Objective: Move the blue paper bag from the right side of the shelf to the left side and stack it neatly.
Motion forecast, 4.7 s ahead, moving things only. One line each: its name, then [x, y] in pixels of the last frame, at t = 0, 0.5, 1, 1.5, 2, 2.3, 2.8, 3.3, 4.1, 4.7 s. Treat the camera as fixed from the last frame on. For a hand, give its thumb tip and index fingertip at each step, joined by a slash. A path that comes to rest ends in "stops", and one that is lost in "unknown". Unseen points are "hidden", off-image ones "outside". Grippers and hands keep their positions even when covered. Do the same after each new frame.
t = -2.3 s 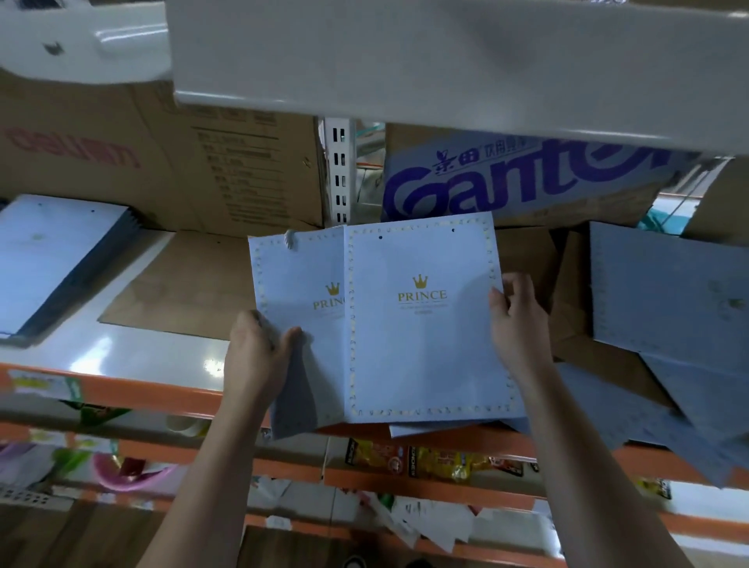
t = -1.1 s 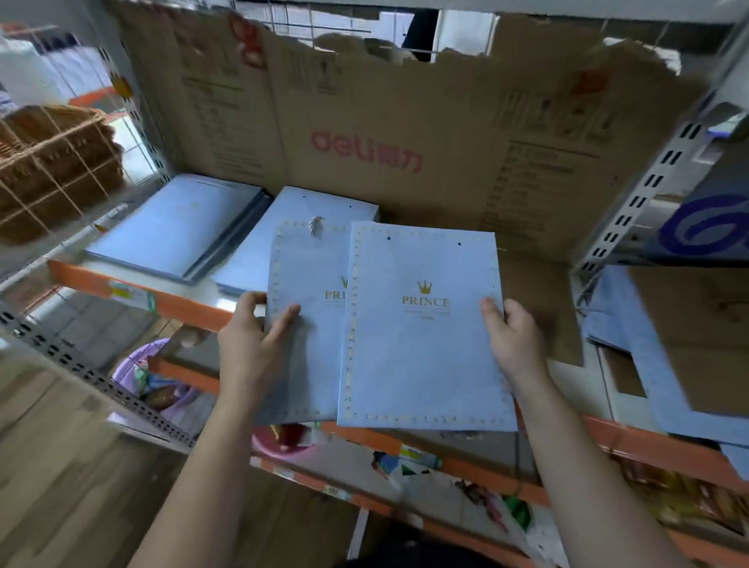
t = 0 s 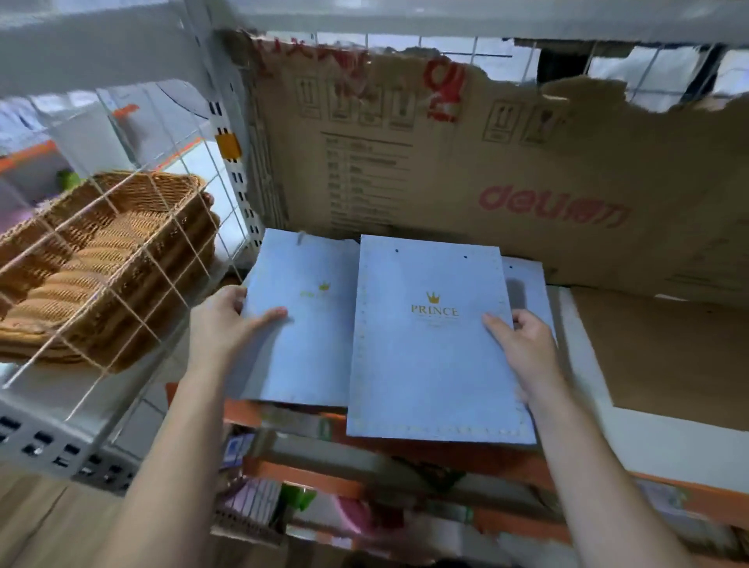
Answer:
blue PRINCE paper bag: [310, 319] [300, 309] [249, 270] [240, 275] [282, 370] hidden hidden hidden hidden hidden
blue PRINCE paper bag: [434, 337] [412, 330] [318, 300] [324, 298] [322, 286] [310, 299] [306, 301] [312, 302] hidden hidden
left hand: [285, 307]/[260, 300] [285, 299]/[252, 282] [224, 310]/[238, 318] [220, 312]/[232, 332] [197, 306]/[231, 297] [212, 307]/[242, 293] [247, 315]/[251, 302] [280, 314]/[268, 316] outside outside
right hand: [484, 315]/[488, 320] [456, 314]/[462, 317] [348, 291]/[368, 291] [379, 283]/[379, 283] [377, 278]/[376, 286] [355, 282]/[364, 283] [316, 348]/[369, 300] [333, 345]/[374, 291] outside outside

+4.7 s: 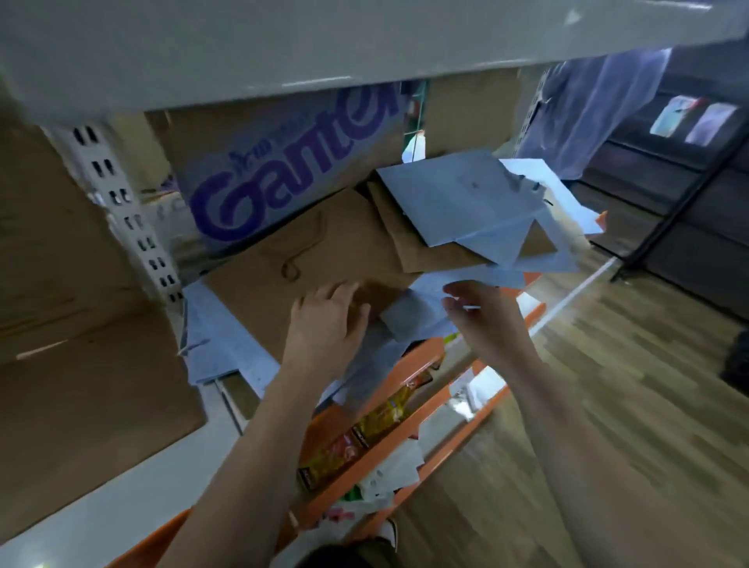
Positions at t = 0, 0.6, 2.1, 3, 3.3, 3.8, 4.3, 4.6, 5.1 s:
blue PRINCE paper bag: [497, 240] [497, 240] [512, 230] [481, 184] [475, 189] [389, 263] [117, 566] outside outside
blue PRINCE paper bag: [456, 196] [456, 196] [460, 185] [516, 216] [512, 220] [427, 254] [285, 377] [208, 423] outside
left hand: [363, 304]/[356, 288] [437, 231]/[424, 224] [476, 231]/[466, 242] [460, 200]/[434, 191] [459, 202]/[445, 215] [355, 300]/[342, 314] outside outside outside
right hand: [445, 300]/[443, 291] [509, 210]/[528, 211] [520, 204]/[518, 207] [565, 205]/[554, 216] [563, 204]/[554, 209] [477, 208]/[467, 225] [336, 319]/[343, 334] [255, 354]/[265, 376] [15, 403]/[31, 421]

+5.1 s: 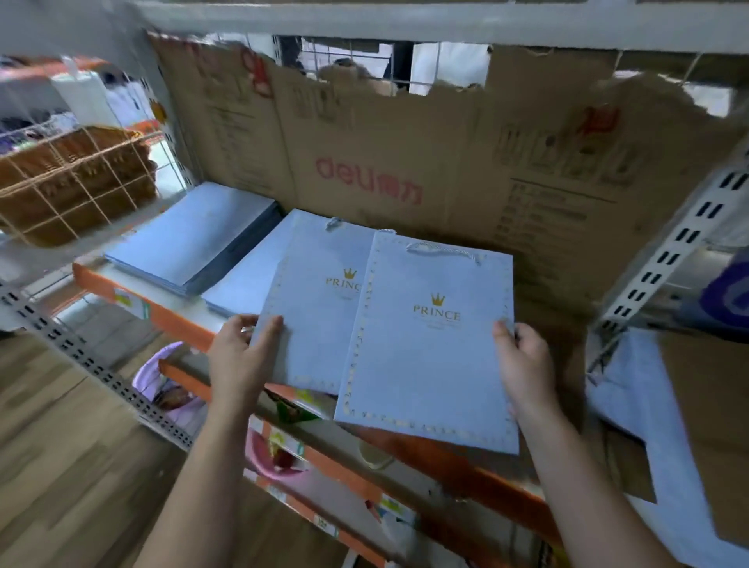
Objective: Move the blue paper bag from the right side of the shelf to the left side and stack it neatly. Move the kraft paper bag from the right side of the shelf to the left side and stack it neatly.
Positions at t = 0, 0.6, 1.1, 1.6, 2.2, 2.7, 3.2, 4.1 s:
blue PRINCE paper bag: [325, 307] [267, 261] [250, 246] hidden hidden hidden hidden hidden
blue PRINCE paper bag: [433, 337] [364, 303] [333, 285] [309, 276] [307, 272] [297, 262] stops
left hand: [279, 313]/[267, 320] [239, 259]/[223, 268] [229, 262]/[238, 254] [228, 309]/[237, 255] [233, 320]/[240, 272] [314, 295]/[331, 282] [656, 506]/[654, 472] outside
right hand: [495, 321]/[490, 337] [387, 283]/[390, 298] [334, 269]/[346, 267] [321, 267]/[346, 279] [268, 334]/[323, 281] [376, 326]/[395, 309] outside outside

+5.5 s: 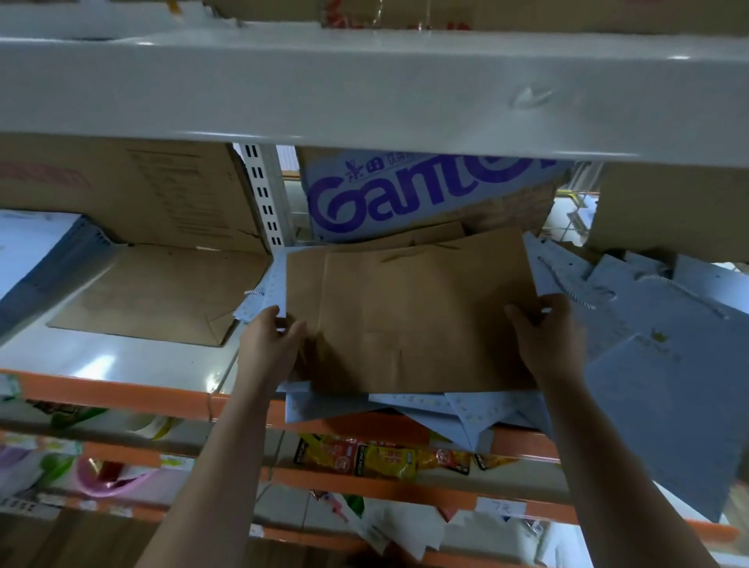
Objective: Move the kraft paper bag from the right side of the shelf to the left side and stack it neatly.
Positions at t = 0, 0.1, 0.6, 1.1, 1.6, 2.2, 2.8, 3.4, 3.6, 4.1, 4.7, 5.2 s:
brown kraft paper bag: [307, 305] [300, 304] [216, 296] [96, 293] [121, 280] hidden hidden hidden hidden hidden hidden hidden
brown kraft paper bag: [424, 314] [423, 314] [363, 308] [254, 327] [244, 332] [199, 295] [190, 296] [213, 297] stops
blue PRINCE paper bag: hidden hidden hidden [386, 341] [386, 341] [386, 341] [386, 341] [386, 341] [386, 341] [386, 341] [409, 315] [327, 310]
blue PRINCE paper bag: [573, 316] [573, 316] [573, 316] [573, 316] [573, 316] [573, 316] [573, 316] [573, 316] [573, 316] [500, 327] [511, 350] [454, 318]
left hand: [303, 320]/[288, 311] [306, 324]/[294, 336] [211, 318]/[200, 312] [73, 294]/[68, 295] [105, 284]/[85, 278] [60, 289]/[72, 285] [78, 306]/[66, 282] [173, 300]/[180, 281] [242, 309]/[251, 288] [361, 335]/[366, 311] [385, 325]/[380, 327] [304, 314]/[300, 320]
right hand: [511, 303]/[539, 301] [511, 304]/[538, 301] [429, 293]/[449, 292] [263, 306]/[276, 309] [231, 314]/[244, 306] [211, 296]/[241, 275] [206, 300]/[226, 278] [276, 296]/[278, 280] [389, 323]/[396, 315] [503, 352]/[576, 337] [572, 372]/[579, 340] [503, 329]/[515, 315]

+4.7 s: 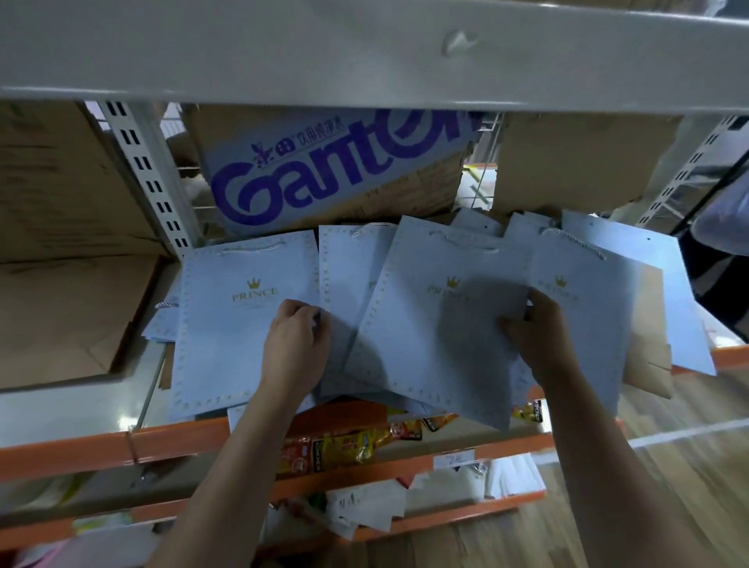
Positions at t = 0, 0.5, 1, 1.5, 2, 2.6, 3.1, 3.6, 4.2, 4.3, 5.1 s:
blue PRINCE paper bag: [349, 299] [260, 307] outside outside outside outside outside outside outside outside outside
blue PRINCE paper bag: [442, 316] [381, 299] [150, 353] outside outside outside outside outside outside outside outside
left hand: [325, 313]/[320, 317] [234, 317]/[230, 324] outside outside outside outside outside outside outside outside outside
right hand: [500, 324]/[501, 295] [439, 296]/[446, 281] [167, 336]/[192, 317] outside outside outside outside outside outside outside outside/[3, 356]

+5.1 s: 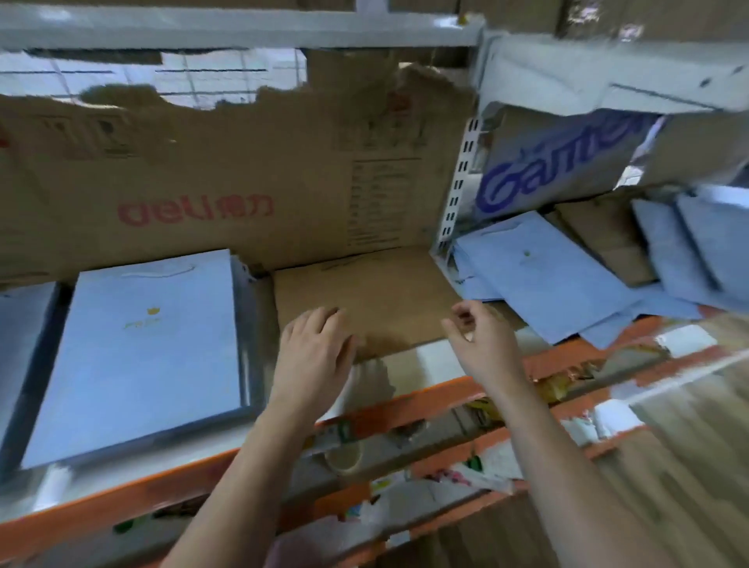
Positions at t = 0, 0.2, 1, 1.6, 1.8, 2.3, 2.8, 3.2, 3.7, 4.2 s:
blue PRINCE paper bag: [669, 252] [669, 252] [669, 252] [669, 252] [670, 260] [676, 261] [682, 262] [656, 277] [594, 368] [434, 473]
blue PRINCE paper bag: [720, 246] [720, 246] [720, 246] [742, 257] [732, 261] [730, 257] [730, 241] [687, 249] [587, 302] [475, 356]
left hand: [351, 338]/[344, 321] [467, 329]/[450, 316] [671, 254]/[651, 248] [697, 242]/[668, 234] [679, 252]/[650, 245] [689, 255]/[669, 253] [688, 251]/[664, 247] [658, 281]/[642, 289] [594, 403]/[588, 414] [412, 530]/[392, 535]
right hand: [445, 319]/[452, 310] [537, 323]/[538, 316] [746, 264]/[745, 261] outside outside outside outside [746, 224]/[729, 218] [650, 271]/[639, 266] [533, 320]/[531, 317]

